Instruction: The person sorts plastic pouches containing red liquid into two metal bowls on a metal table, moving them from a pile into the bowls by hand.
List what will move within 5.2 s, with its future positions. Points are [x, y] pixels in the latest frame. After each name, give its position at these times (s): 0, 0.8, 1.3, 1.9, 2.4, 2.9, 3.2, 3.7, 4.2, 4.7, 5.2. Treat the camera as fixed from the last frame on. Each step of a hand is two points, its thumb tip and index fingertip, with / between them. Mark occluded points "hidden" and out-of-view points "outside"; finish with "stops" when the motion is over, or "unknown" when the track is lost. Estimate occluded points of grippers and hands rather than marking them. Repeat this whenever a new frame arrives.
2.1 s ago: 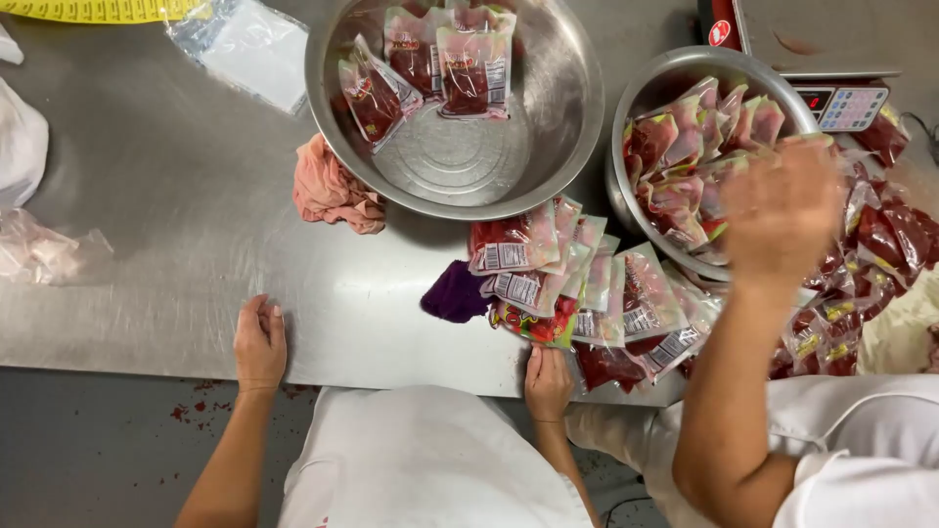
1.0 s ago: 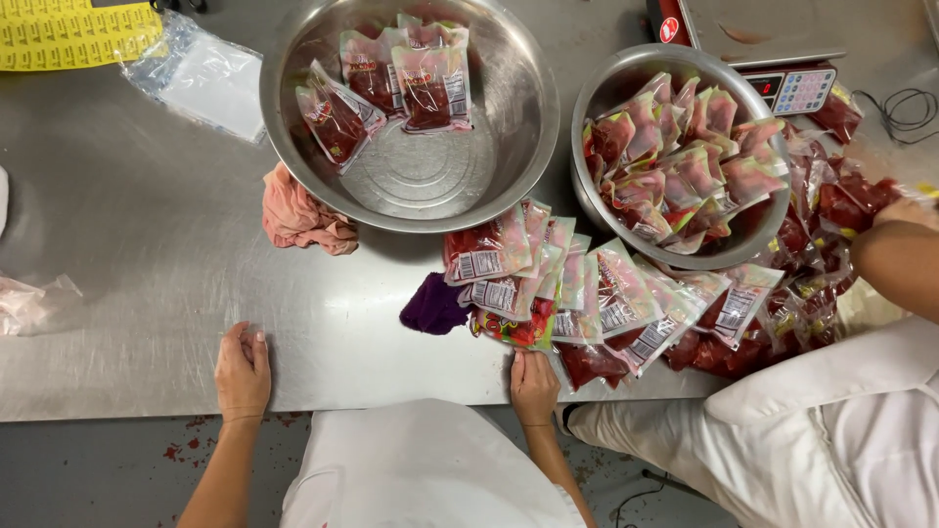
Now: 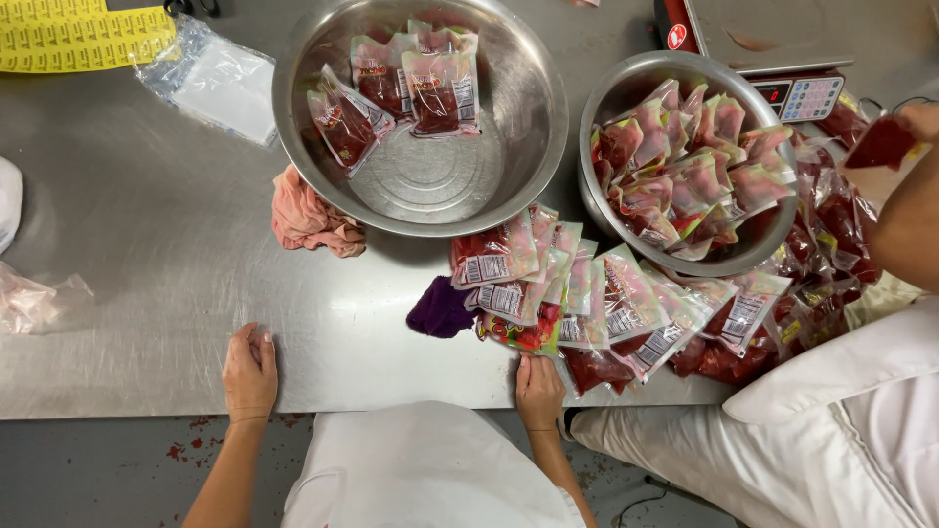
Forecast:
left hand: [265, 338]/[254, 329] [266, 337]/[256, 329] [266, 337]/[256, 329] [262, 339]/[256, 330] [263, 339]/[256, 328] [262, 338]/[257, 328] [262, 339]/[256, 329] [262, 340]/[257, 329] [262, 339]/[256, 329] [259, 324]/[250, 314] [336, 225]/[307, 192]
right hand: [526, 356]/[524, 360] [525, 357]/[523, 359] [525, 357]/[523, 359] [526, 356]/[523, 358] [526, 356]/[524, 360] [526, 356]/[525, 361] [525, 356]/[524, 360] [526, 355]/[524, 362] [527, 356]/[523, 361] [526, 356]/[525, 361] [452, 363]/[455, 359]

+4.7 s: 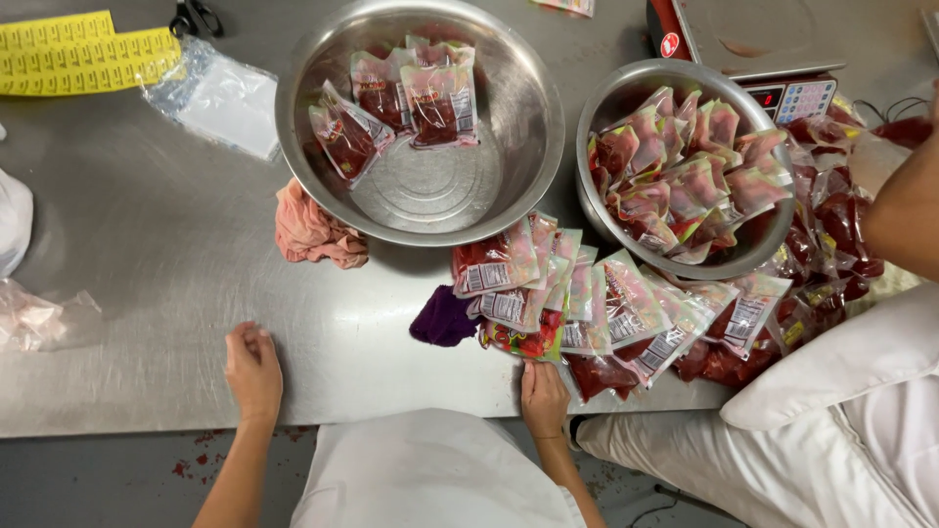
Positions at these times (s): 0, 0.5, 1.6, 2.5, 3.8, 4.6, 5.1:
pink cloth: [315, 227] [322, 228] [189, 234] stops
large steel bowl: [420, 114] [420, 114] [447, 59] [467, 31] stops
red liquid pouch with barcode: [496, 261] [496, 261] [496, 261] [492, 253] [482, 218] [437, 219] [435, 179]
left hand: [263, 337]/[254, 328] [338, 238]/[308, 206] [355, 119]/[352, 129] [375, 210]/[379, 214] [454, 201]/[462, 203] [417, 198]/[419, 190] [402, 155]/[403, 155]
right hand: [529, 363]/[527, 369] [455, 372]/[457, 368] [552, 144]/[554, 153] [511, 237]/[525, 239] [519, 229]/[521, 238] [463, 210]/[462, 213] [476, 164]/[477, 162]

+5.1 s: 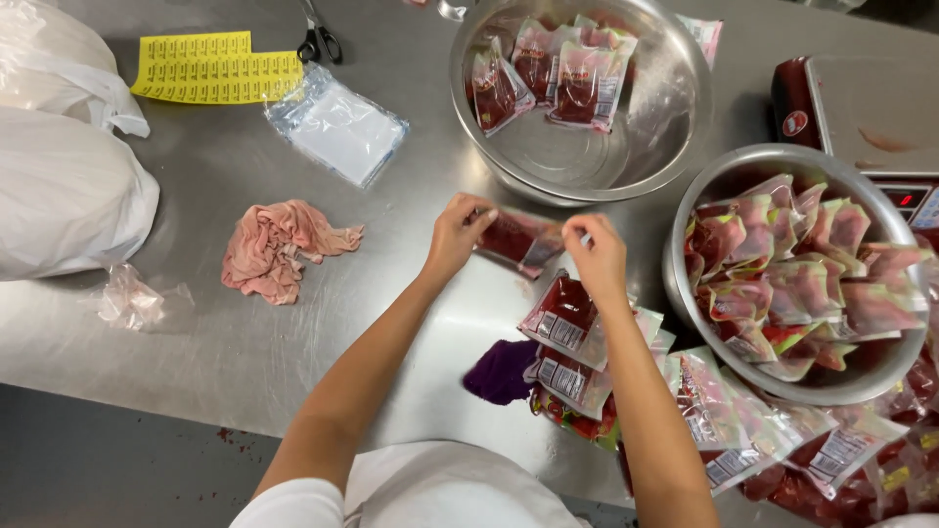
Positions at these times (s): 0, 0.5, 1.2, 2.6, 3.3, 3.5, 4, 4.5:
red liquid pouch with barcode: [519, 241] [527, 212] [533, 208] stops
red liquid pouch with barcode: [566, 321] [566, 321] [566, 321] [566, 321] [568, 321] [564, 320] [549, 301] [535, 276]
left hand: [491, 211]/[492, 209] [507, 182]/[503, 177] [505, 181]/[501, 181] [514, 189]/[494, 173] [598, 296]/[611, 278] [587, 288]/[592, 282] [551, 266]/[551, 257] [510, 261]/[509, 254]
right hand: [564, 231]/[565, 229] [568, 206]/[575, 204] [577, 203]/[584, 205] [577, 221]/[590, 217] [609, 291]/[610, 287] [596, 286]/[598, 285] [575, 298]/[576, 299] [569, 281]/[574, 268]

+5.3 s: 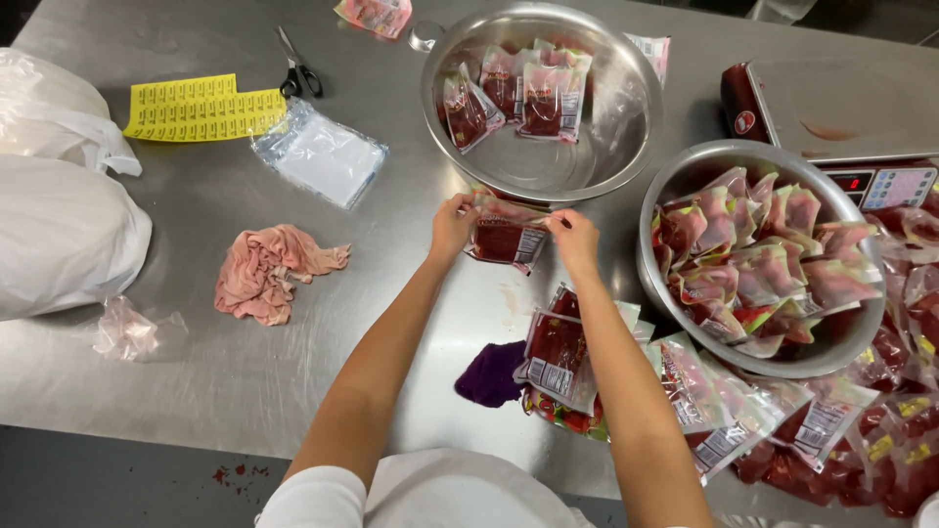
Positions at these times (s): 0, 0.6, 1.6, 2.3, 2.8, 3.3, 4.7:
red liquid pouch with barcode: [560, 361] [560, 361] [560, 361] [560, 361] [560, 361] [569, 356] [503, 246]
left hand: [480, 210]/[476, 205] [479, 204]/[476, 198] [479, 202]/[475, 198] [475, 204]/[472, 198] [428, 255]/[422, 242] [565, 331]/[596, 315] [478, 215]/[473, 213]
right hand: [547, 220]/[552, 218] [548, 218]/[554, 214] [544, 222]/[558, 213] [545, 229]/[549, 218] [711, 362]/[700, 369] [577, 378]/[584, 385] [545, 227]/[551, 225]

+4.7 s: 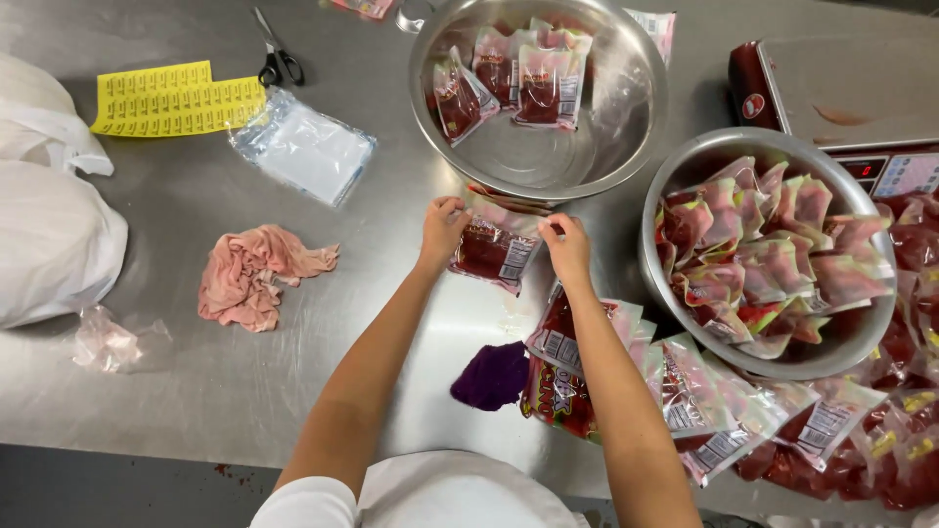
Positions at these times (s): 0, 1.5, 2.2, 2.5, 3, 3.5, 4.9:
red liquid pouch with barcode: [506, 204] [505, 209] [512, 246] [550, 138] [561, 98] [558, 99] [598, 155]
red liquid pouch with barcode: hidden [500, 226] [507, 254] [544, 149] [559, 105] [556, 105] [585, 143]
red liquid pouch with barcode: [496, 246] [496, 249] [501, 266] [536, 173] [558, 125] [554, 125] [570, 138]
left hand: [470, 212]/[465, 210] [490, 209]/[469, 185] [499, 241]/[504, 236] [530, 102]/[528, 93] [539, 82]/[537, 81] [530, 74]/[540, 81] [576, 176]/[583, 153]
right hand: [540, 225]/[546, 222] [533, 228]/[546, 214] [541, 251]/[541, 241] [613, 152]/[617, 135] [593, 86]/[607, 92] [598, 88]/[601, 88] [614, 115]/[614, 126]

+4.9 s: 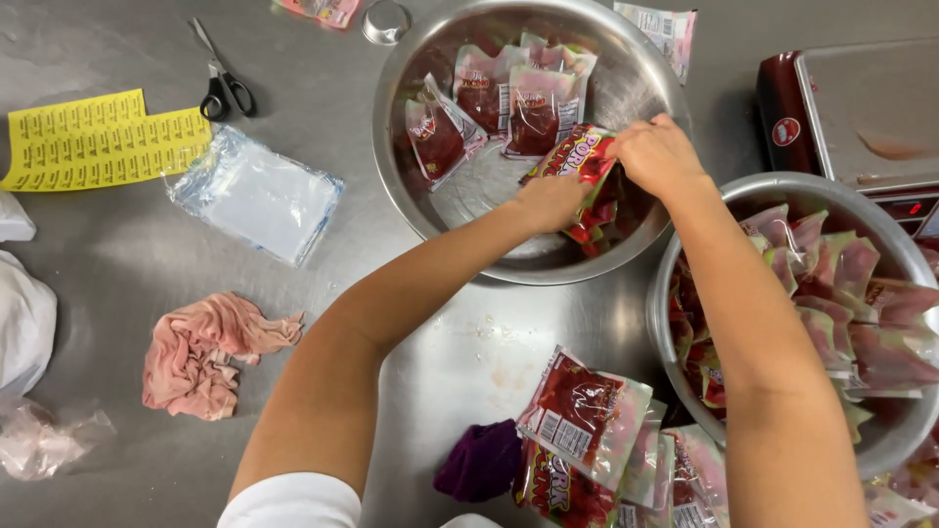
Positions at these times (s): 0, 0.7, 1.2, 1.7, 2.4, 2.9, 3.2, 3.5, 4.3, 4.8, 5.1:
red liquid pouch with barcode: [602, 198] [585, 217] [588, 207] [603, 196] [617, 199] stops
red liquid pouch with barcode: [587, 185] [576, 208] [579, 202] [592, 190] [598, 201] stops
red liquid pouch with barcode: [569, 169] [588, 147] [588, 146] [576, 173] [564, 205] [530, 182] [536, 167] [528, 155] [524, 179] [536, 179] [577, 207]
red liquid pouch with barcode: [584, 415] [584, 415] [584, 415] [584, 415] [584, 415] [571, 412] [644, 407] [606, 210] [585, 190] stops
left hand: [575, 222]/[584, 194] [573, 157]/[573, 156] [573, 157]/[574, 158] [616, 207]/[597, 210] [542, 209]/[546, 190] [564, 185]/[556, 187] [535, 152]/[521, 154] [543, 123]/[524, 141] [574, 173]/[573, 175] [561, 196]/[554, 180] [588, 202]/[589, 174]
right hand: [621, 151]/[620, 164] [601, 200]/[605, 204] [609, 182]/[616, 188] [634, 166]/[637, 172] [630, 441]/[652, 450] [608, 412]/[611, 422] [670, 391]/[657, 376] [634, 185]/[627, 210] [622, 159]/[612, 170] [649, 225]/[645, 222] [712, 348]/[706, 323]

